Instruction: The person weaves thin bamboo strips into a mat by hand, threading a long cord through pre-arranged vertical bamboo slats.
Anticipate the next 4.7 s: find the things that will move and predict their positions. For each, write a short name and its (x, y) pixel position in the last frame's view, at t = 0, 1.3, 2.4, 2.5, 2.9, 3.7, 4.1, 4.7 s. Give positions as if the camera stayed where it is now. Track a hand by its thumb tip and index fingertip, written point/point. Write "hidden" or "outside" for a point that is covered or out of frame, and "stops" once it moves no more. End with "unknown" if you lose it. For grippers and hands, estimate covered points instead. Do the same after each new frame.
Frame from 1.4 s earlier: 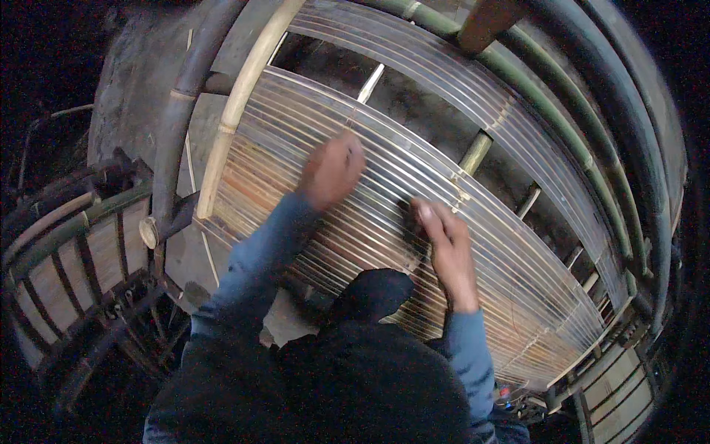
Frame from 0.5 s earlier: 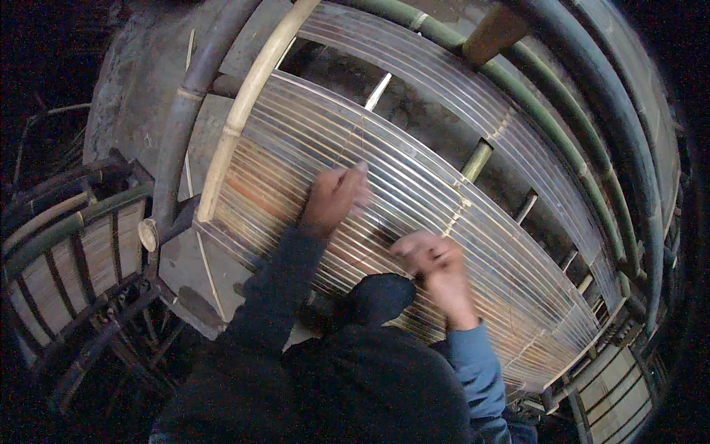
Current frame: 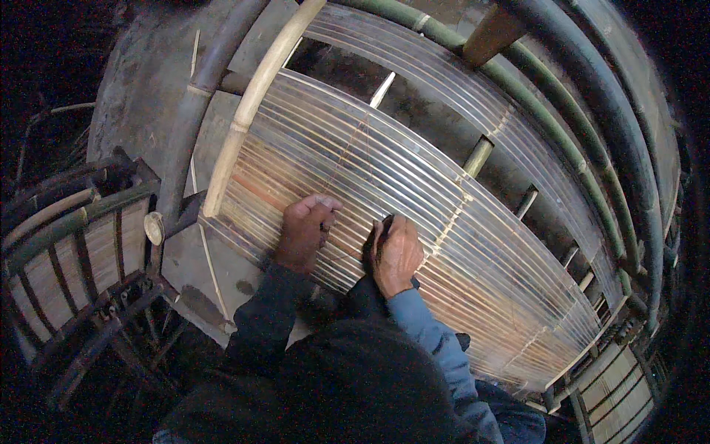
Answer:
thin brown cord: (345, 161) (337, 162) (489, 170) (464, 144) (392, 114) (384, 81) (360, 114) (490, 215)
left hand: (329, 205)/(338, 208) (311, 197)/(311, 187) (362, 99)/(352, 100) (358, 102)/(346, 103) (371, 101)/(378, 91) (361, 58)/(364, 66) (340, 87)/(351, 87) (380, 91)/(382, 80)
right hand: (379, 221)/(392, 227) (383, 131)/(379, 137) (636, 232)/(628, 213) (568, 179)/(556, 158) (394, 110)/(401, 109) (423, 101)/(410, 72) (363, 139)/(358, 127) (522, 220)/(504, 215)

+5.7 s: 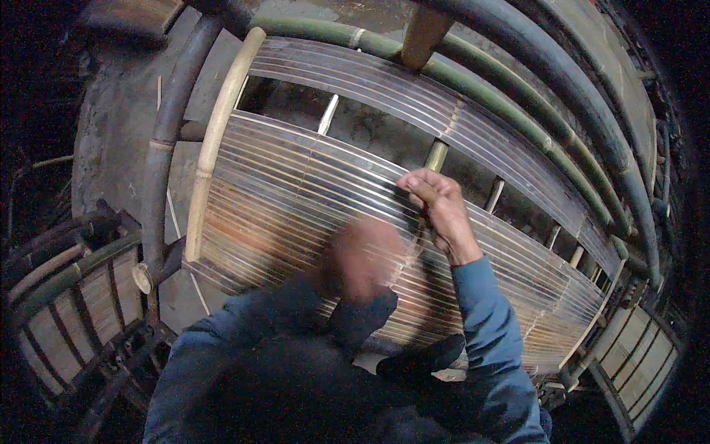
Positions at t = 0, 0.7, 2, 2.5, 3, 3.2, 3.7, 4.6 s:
thin brown cord: (383, 178) (359, 203) (349, 119) (329, 113) (351, 130) (354, 157) (373, 177) hidden
left hand: (395, 269)/(399, 250) (313, 135)/(309, 117) (333, 117)/(337, 110) (320, 103)/(322, 105) (324, 122)/(322, 121) (323, 121)/(324, 123) (330, 120)/(333, 112) (346, 263)/(356, 252)
right hand: (411, 181)/(400, 187) (392, 246)/(387, 245) (348, 117)/(352, 118) (331, 108)/(326, 87) (369, 143)/(376, 140) (391, 198)/(394, 203) (415, 199)/(413, 210) (502, 235)/(508, 241)

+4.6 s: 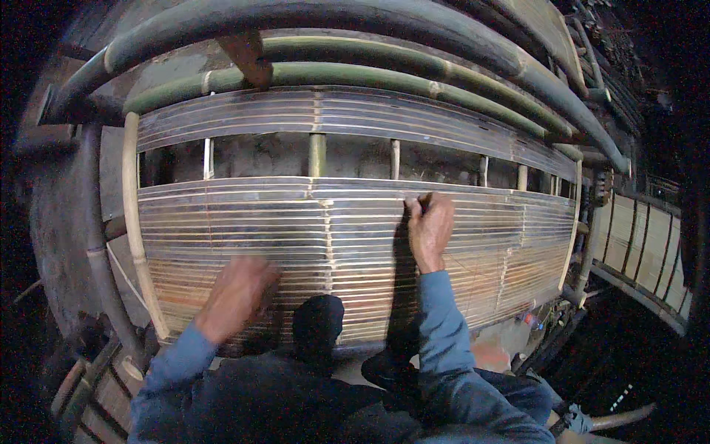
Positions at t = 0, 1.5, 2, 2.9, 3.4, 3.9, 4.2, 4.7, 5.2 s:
thin brown cord: (404, 202) (439, 210) (398, 164) (390, 169) (425, 196) (443, 208) (453, 229) hidden hidden
thin brown cord: hidden hidden hidden hidden hidden hidden hidden (501, 224) (481, 200)
left hand: (271, 294)/(276, 280) (392, 180)/(383, 175) (375, 165)/(373, 158) (382, 164)/(379, 164) (379, 177)/(377, 170) (373, 181)/(363, 179) (401, 189)/(397, 172) (287, 319)/(290, 310) (301, 284)/(309, 257)
right hand: (416, 199)/(426, 202) (486, 239)/(489, 242) (421, 169)/(416, 161) (397, 166)/(397, 138) (459, 215)/(461, 201) (517, 215)/(507, 228) (502, 247)/(495, 259) (507, 226)/(509, 226) (486, 200)/(485, 203)

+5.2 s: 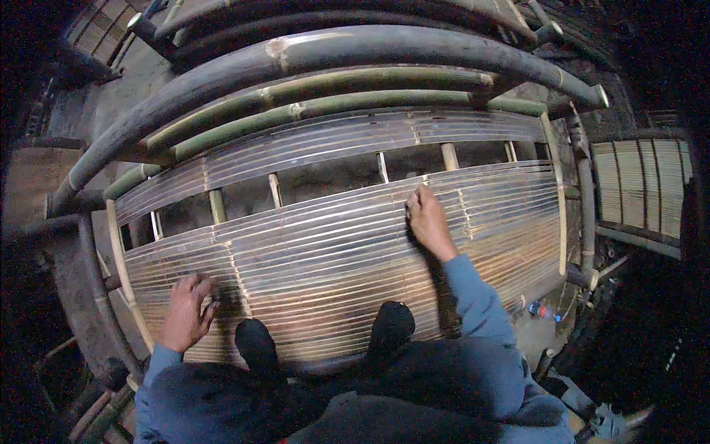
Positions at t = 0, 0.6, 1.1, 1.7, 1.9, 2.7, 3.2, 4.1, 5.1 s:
thin brown cord: (406, 200) (439, 218) (456, 244) (441, 204) (392, 177) (386, 195) (501, 221) (539, 281) (563, 318)
left hand: (211, 308)/(213, 287) (364, 244)/(367, 213) (446, 234)/(431, 237) (378, 186)/(370, 184) (374, 182)/(368, 184) (381, 186)/(377, 184) (404, 192)/(406, 169) (384, 163)/(384, 151) (406, 202)/(410, 182)
right hand: (411, 198)/(414, 201) (481, 237)/(477, 236) (482, 261)/(476, 262) (504, 211)/(497, 196) (423, 174)/(415, 166) (395, 188)/(389, 180) (593, 237)/(587, 249) (622, 299)/(620, 301) unknown

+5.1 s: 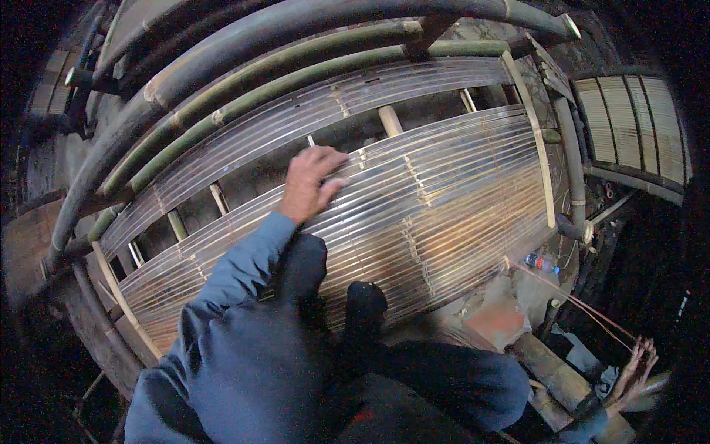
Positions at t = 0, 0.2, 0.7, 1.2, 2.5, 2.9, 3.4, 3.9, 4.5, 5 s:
thin brown cord: (549, 285) (511, 291) (440, 266) (375, 206) hidden hidden hidden hidden hidden hidden
thin brown cord: hidden hidden hidden hidden (508, 200) (560, 195) (538, 175) (527, 180) (531, 184) (509, 158)
left hand: (348, 182)/(349, 161) (388, 210)/(382, 205) (324, 173)/(333, 154) (314, 165)/(316, 160) (477, 131)/(482, 111) (526, 170)/(515, 169) (474, 131)/(476, 122) (436, 104)/(434, 93) (499, 183)/(495, 171) (472, 129)/(470, 123)
right hand: (649, 367)/(652, 350) (630, 385)/(636, 372) (590, 376)/(589, 373) (542, 280)/(546, 268) (550, 256)/(546, 252) (612, 221)/(608, 224) (608, 212)/(604, 217) (598, 217)/(594, 221) (576, 199)/(570, 203) (548, 193)/(543, 199)

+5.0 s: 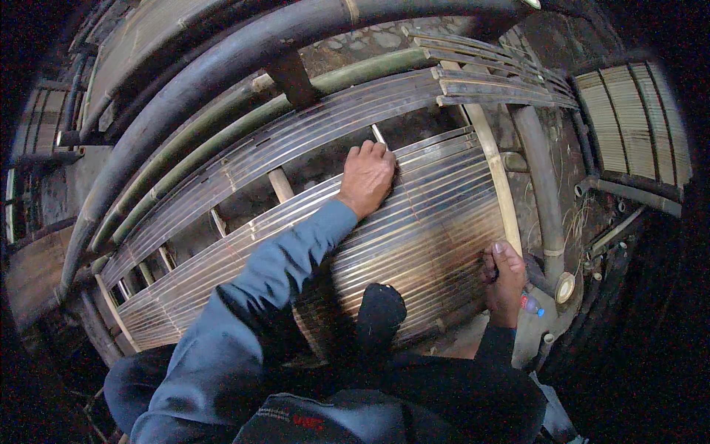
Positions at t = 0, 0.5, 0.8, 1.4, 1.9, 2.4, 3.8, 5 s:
thin brown cord: (438, 202) (434, 205) (426, 206) (401, 170) (381, 169) (364, 230) (393, 156) (513, 183)
left hand: (388, 169)/(386, 161) (388, 162)/(386, 155) (359, 149)/(351, 140) (361, 162)/(356, 172) (358, 164)/(358, 171) (366, 165)/(364, 151) (386, 152)/(381, 155) (388, 151)/(384, 143)
right hand: (497, 244)/(490, 252) (471, 241)/(464, 251) (469, 247)/(464, 254) (408, 179)/(411, 170) (372, 180)/(371, 174) (345, 306)/(336, 297) (400, 142)/(405, 143) (628, 243)/(627, 228)

